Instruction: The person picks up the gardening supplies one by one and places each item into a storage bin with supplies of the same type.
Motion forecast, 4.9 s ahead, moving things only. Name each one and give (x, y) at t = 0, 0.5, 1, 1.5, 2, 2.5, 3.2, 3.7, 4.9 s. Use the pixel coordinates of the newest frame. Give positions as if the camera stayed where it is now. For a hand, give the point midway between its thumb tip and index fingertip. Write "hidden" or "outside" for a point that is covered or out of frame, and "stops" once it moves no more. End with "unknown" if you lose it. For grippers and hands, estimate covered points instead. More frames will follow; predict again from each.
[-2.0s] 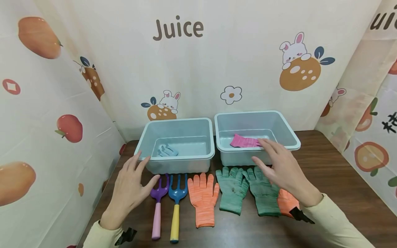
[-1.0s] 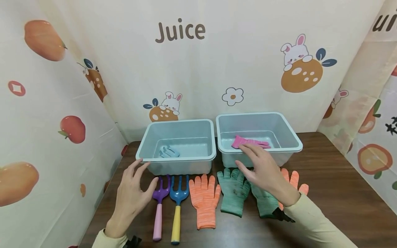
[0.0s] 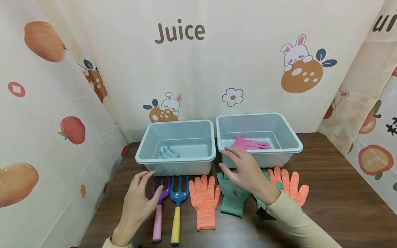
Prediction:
left hand: (158, 181) (158, 186) (160, 186) (160, 193) (159, 201) (160, 204) stops
right hand: (221, 160) (210, 160) (207, 161) stops

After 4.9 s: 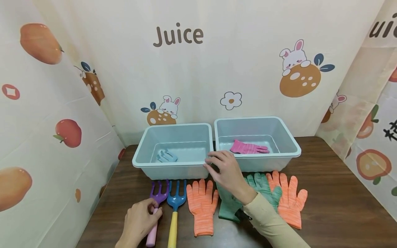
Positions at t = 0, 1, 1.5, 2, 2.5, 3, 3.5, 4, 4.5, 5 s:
purple hand rake with pink handle: (158, 202) (160, 201) (163, 199) (164, 200) (165, 200) (165, 198) (166, 196) (168, 191) (168, 185) (167, 179)
left hand: (158, 212) (160, 209) (161, 207) (159, 206) (159, 208) (160, 204) (160, 202) (162, 198) (162, 191) (160, 185)

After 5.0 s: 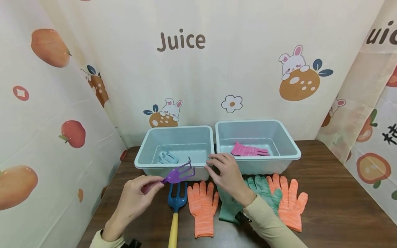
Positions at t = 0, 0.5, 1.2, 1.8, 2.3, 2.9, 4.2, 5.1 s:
purple hand rake with pink handle: (169, 179) (167, 172) (164, 165) (164, 157) (166, 149) (167, 147) (169, 145) (174, 146)
left hand: (162, 185) (159, 178) (156, 170) (158, 162) (159, 153) (161, 152) (164, 148) (170, 149)

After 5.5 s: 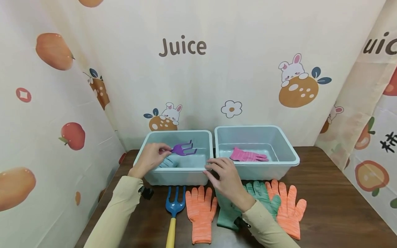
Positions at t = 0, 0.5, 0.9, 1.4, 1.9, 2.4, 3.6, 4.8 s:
purple hand rake with pink handle: (174, 149) (180, 165) stops
left hand: (170, 153) (170, 150) (170, 151) (170, 152) (170, 154) (170, 156) (172, 165) (182, 178)

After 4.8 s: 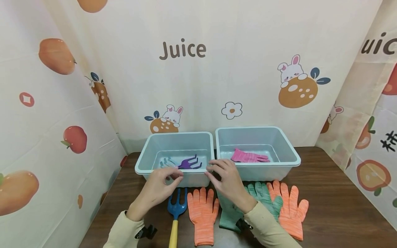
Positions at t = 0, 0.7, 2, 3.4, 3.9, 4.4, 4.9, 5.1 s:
left hand: (183, 180) (186, 188) (185, 203) (185, 216) (186, 217) (185, 217) (181, 218) (178, 222)

